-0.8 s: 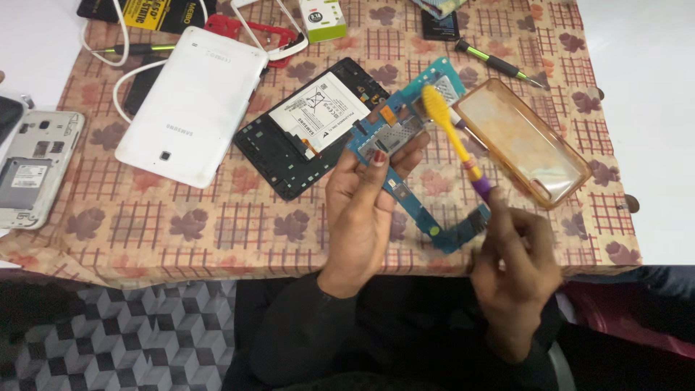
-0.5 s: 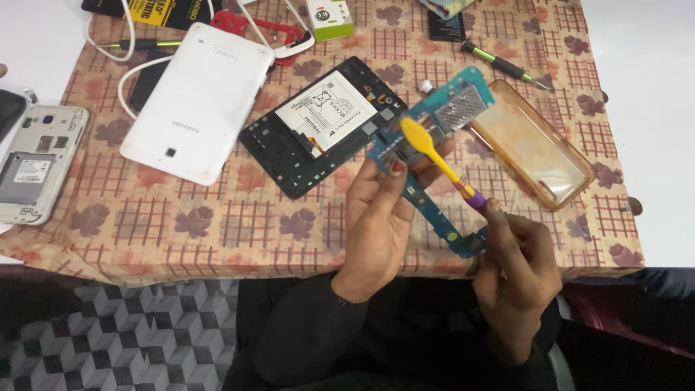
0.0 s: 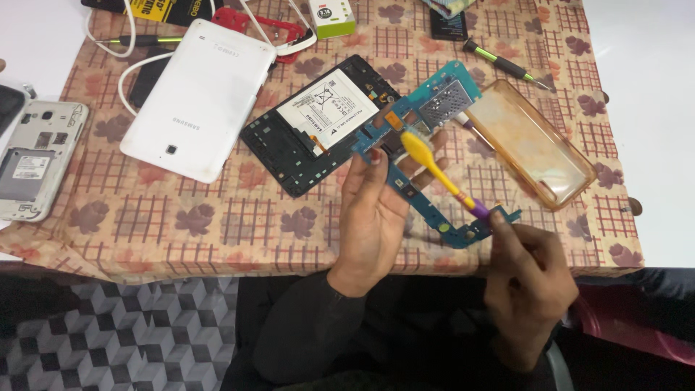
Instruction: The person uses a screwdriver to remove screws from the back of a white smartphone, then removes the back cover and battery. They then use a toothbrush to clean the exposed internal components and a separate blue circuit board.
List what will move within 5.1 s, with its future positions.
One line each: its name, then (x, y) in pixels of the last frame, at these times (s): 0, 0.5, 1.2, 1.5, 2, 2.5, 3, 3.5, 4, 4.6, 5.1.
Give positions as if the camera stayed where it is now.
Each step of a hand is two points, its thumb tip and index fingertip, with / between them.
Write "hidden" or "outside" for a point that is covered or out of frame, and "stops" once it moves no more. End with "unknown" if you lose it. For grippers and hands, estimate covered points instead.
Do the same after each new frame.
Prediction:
blue circuit board: (414, 131) (430, 138) (417, 134) (413, 133) (431, 150) (443, 157) (353, 129) (317, 127) stops
yellow and purple toothbrush: (462, 197) (460, 187) (505, 194) (527, 176) (495, 206) (495, 208) (574, 214) (476, 244) (468, 241) (472, 238) (471, 244)
left hand: (379, 154)/(397, 120) (398, 162)/(419, 132) (381, 157)/(407, 133) (373, 155)/(408, 131) (406, 186)/(426, 155) (411, 194)/(427, 155) (333, 160)/(337, 129) (298, 146)/(309, 127) stops
right hand: (502, 238)/(501, 216) (499, 231)/(497, 207) (527, 240)/(531, 216) (538, 240)/(551, 206) (519, 245)/(522, 228) (519, 249)/(517, 229) (575, 258)/(588, 228) (520, 278)/(516, 251) (518, 277)/(510, 253) (520, 276)/(511, 244) (519, 279)/(508, 249)

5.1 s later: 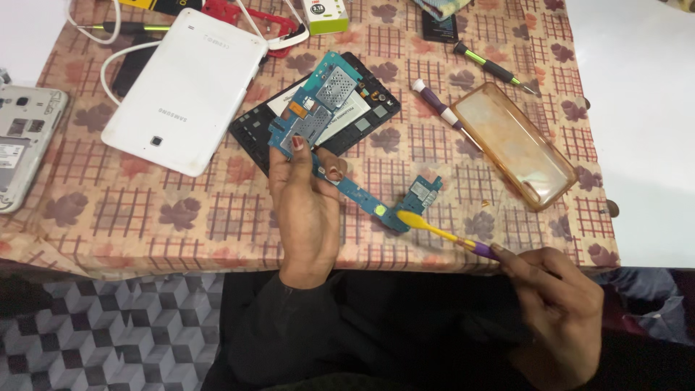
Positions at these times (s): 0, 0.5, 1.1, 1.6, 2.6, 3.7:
blue circuit board: (315, 123) (317, 121) (318, 119) (325, 121) (387, 137) (426, 116)
yellow and purple toothbrush: (462, 241) (466, 224) (488, 244) (509, 233) (493, 217) (574, 221)
left hand: (297, 140)/(305, 125) (298, 138)/(309, 127) (300, 136)/(310, 122) (310, 138)/(317, 129) (371, 167)/(367, 136) (466, 213)/(421, 133)
right hand: (508, 275)/(498, 245) (510, 258)/(509, 232) (533, 275)/(527, 248) (550, 271)/(551, 243) (500, 251)/(515, 220) (555, 249)/(557, 228)

